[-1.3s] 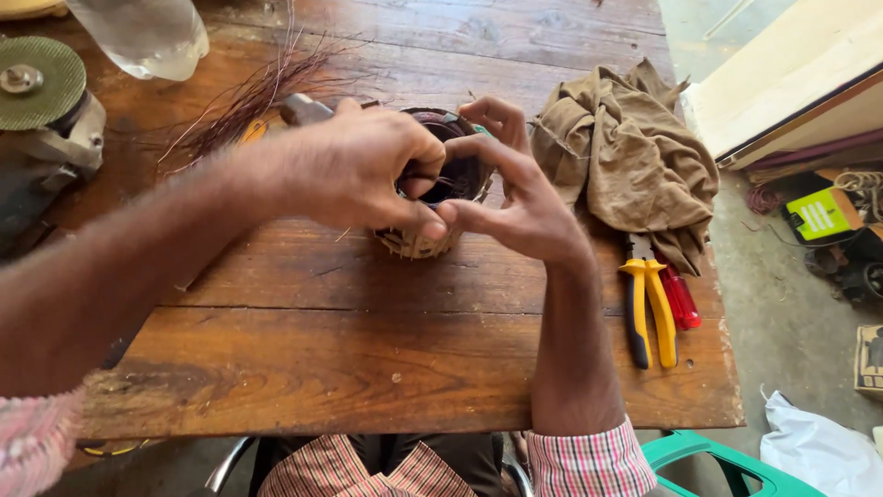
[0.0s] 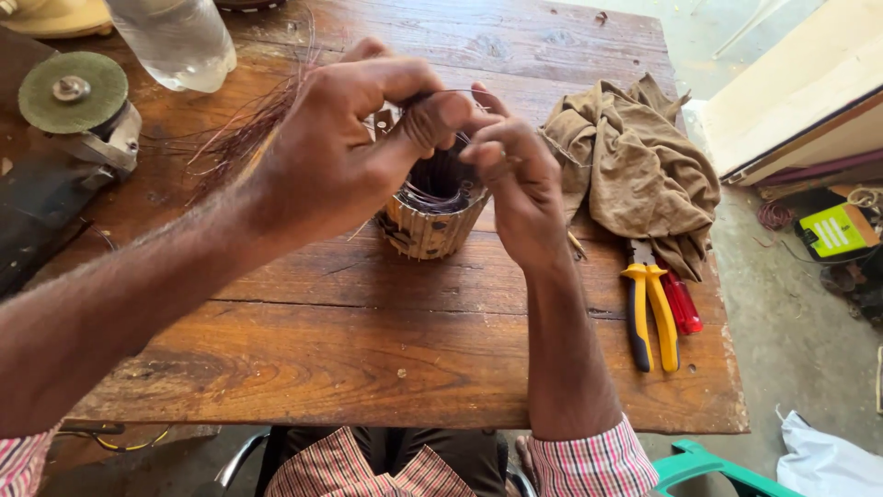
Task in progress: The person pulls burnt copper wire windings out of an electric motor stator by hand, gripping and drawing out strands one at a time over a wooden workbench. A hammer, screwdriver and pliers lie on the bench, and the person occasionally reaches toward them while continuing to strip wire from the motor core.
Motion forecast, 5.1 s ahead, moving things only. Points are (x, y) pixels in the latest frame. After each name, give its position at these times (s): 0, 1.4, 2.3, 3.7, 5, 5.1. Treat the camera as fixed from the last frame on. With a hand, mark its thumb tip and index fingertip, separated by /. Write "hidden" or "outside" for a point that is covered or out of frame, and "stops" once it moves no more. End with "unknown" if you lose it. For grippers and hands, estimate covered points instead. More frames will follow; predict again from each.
thin copper wire strand: (462, 97) (468, 126) (474, 142) (546, 127) (498, 133) (496, 134)
left hand: (469, 115)/(459, 125) (414, 143)/(418, 126) (468, 162)/(460, 165) (387, 180)/(316, 75) (415, 141)/(329, 52) (412, 141)/(294, 40)
right hand: (487, 150)/(472, 159) (531, 137)/(523, 138) (498, 153)/(483, 142) (566, 109)/(559, 131) (533, 118)/(523, 128) (535, 117)/(526, 127)

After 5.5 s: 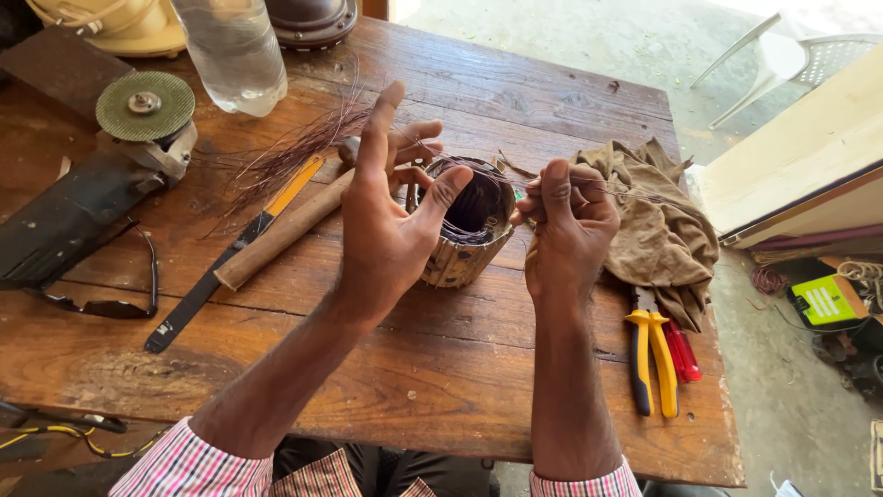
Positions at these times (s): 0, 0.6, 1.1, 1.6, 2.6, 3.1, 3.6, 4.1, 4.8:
bundle of burnt copper wires: (297, 149) (297, 149) (297, 149) (297, 149) (297, 149) (297, 149) (297, 149) (297, 149) (338, 130)
thin copper wire strand: (524, 174) (510, 181) (502, 185) (491, 203) (269, 143) (241, 156) (241, 164) hidden hidden
left hand: (468, 179)/(398, 88) (452, 161)/(424, 111) (430, 165)/(450, 175) (399, 201)/(416, 212) (218, 131)/(232, 132) (185, 140)/(202, 140) (231, 162)/(218, 147) (319, 168)/(282, 115) (336, 153)/(310, 133)
right hand: (560, 170)/(548, 177) (553, 172)/(541, 175) (576, 171)/(567, 172) (590, 167)/(578, 172) (606, 161)/(591, 160) (609, 161)/(589, 161) (606, 162)/(588, 160) (587, 165)/(579, 164) (580, 164)/(569, 163)

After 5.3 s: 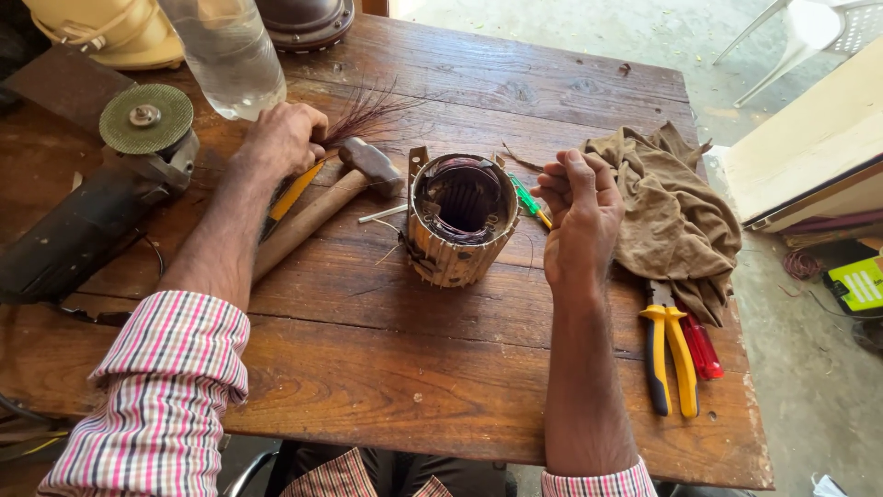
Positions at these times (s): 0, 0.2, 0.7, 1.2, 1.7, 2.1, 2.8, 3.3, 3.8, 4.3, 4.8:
bundle of burnt copper wires: (328, 135) (327, 137) (306, 139) stops
thin copper wire strand: hidden hidden hidden (465, 206) (463, 192) (453, 190) (453, 190) (453, 193) (449, 202) (447, 214) (452, 217)
left hand: (317, 157)/(323, 141) (325, 158)/(314, 143) (442, 227)/(445, 215) (450, 206)/(439, 204) (445, 193)/(447, 182) (429, 198)/(448, 187) (440, 194)/(455, 188) (433, 197)/(445, 189) (431, 213)/(436, 201) (430, 222)/(434, 216) (429, 223)/(444, 214)
right hand: (576, 157)/(565, 157) (574, 158)/(564, 157) (529, 166)/(527, 164) (524, 169)/(501, 186) (469, 202)/(471, 192) (475, 211)/(469, 195) (467, 211)/(465, 200) (460, 214)/(460, 200) (463, 210)/(462, 205) (457, 218)/(465, 220) (490, 191)/(485, 190)

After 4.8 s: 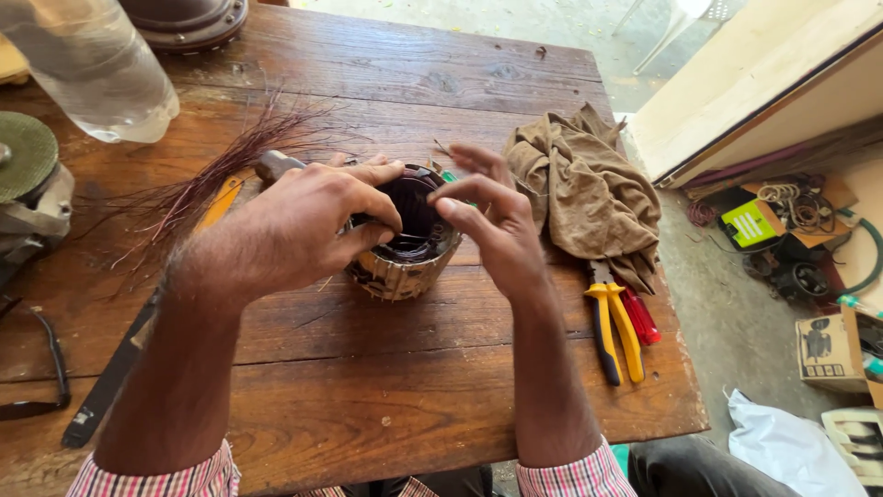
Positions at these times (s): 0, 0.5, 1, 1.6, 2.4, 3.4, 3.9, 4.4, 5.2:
thin copper wire strand: (408, 237) (410, 251) (414, 239) (416, 220) (433, 222) (414, 221) (402, 207) (422, 209) (433, 197)
left hand: (385, 248)/(399, 235) (412, 293)/(401, 253) (422, 293)/(390, 253) (410, 228)/(389, 227) (413, 232)/(404, 224) (397, 228)/(393, 221) (371, 216)/(368, 225) (415, 200)/(413, 205) (424, 198)/(412, 183)
right hand: (445, 207)/(438, 205) (472, 189)/(467, 184) (452, 197)/(446, 192) (422, 235)/(421, 222) (573, 177)/(516, 123) (442, 228)/(423, 241) (452, 209)/(427, 211) (444, 224)/(425, 221) (467, 223)/(447, 210)

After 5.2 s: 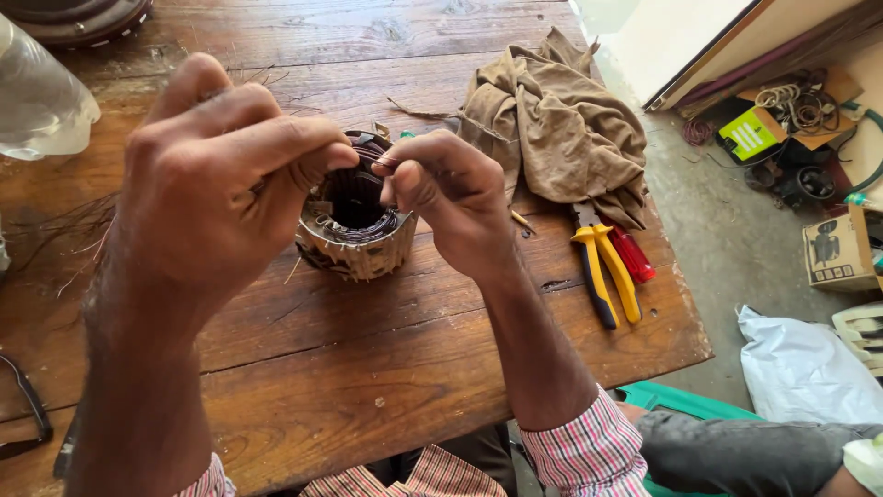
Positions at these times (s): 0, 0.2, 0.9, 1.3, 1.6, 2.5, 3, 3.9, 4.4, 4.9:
bundle of burnt copper wires: (94, 228) (94, 228) (94, 228) (94, 228) (94, 228) (94, 228) (94, 228) (137, 154) (131, 161) (131, 161)
thin copper wire strand: (367, 156) (372, 155) (342, 83) (357, 117) (366, 93) (350, 126) (386, 117) (130, 170) hidden hidden
left hand: (353, 159)/(337, 143) (350, 152)/(327, 131) (309, 145)/(315, 135) (319, 165)/(319, 161) (303, 164)/(304, 151) (317, 151)/(325, 148) (320, 169)/(322, 152) (130, 185)/(113, 191) (340, 238)/(341, 217) (361, 229)/(366, 215)
right hand: (411, 180)/(392, 169) (424, 176)/(405, 169) (353, 66)/(347, 80) (357, 86)/(351, 100) (423, 107)/(423, 115) (389, 124)/(379, 121) (465, 53)/(446, 88) (478, 105)/(473, 75) (424, 130)/(438, 99) (417, 144)/(441, 95)

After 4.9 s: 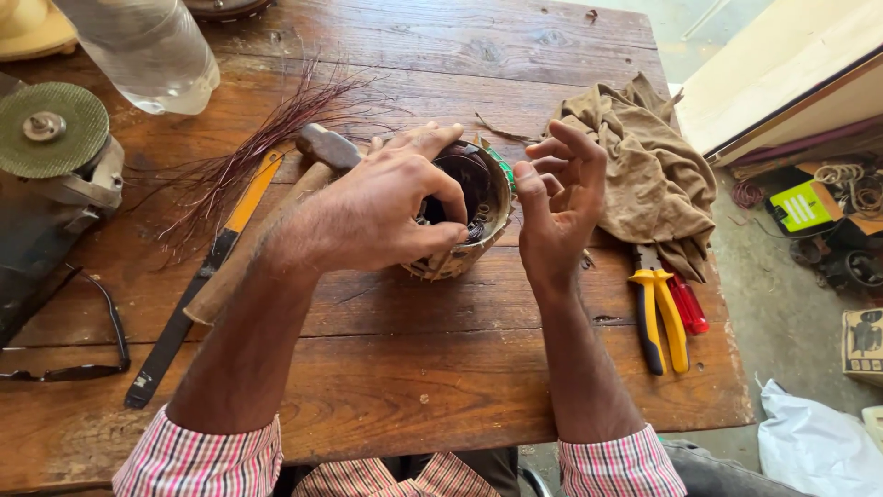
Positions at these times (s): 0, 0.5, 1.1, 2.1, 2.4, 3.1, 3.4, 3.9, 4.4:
thin copper wire strand: hidden hidden (473, 200) (466, 191) (480, 184) (468, 194) (476, 181) (477, 190) (493, 170)
left hand: (457, 238)/(460, 225) (463, 197)/(448, 193) (464, 211)/(452, 204) (456, 227)/(445, 221) (477, 199)/(466, 193) (449, 241)/(442, 237) (451, 215)/(437, 211) (465, 229)/(461, 208) (489, 176)/(466, 216)
right hand: (521, 168)/(556, 127) (509, 176)/(511, 157) (474, 211)/(473, 191) (484, 198)/(480, 185) (473, 211)/(472, 192) (479, 196)/(481, 187) (483, 201)/(476, 192) (475, 214)/(476, 215) (466, 217)/(473, 203)

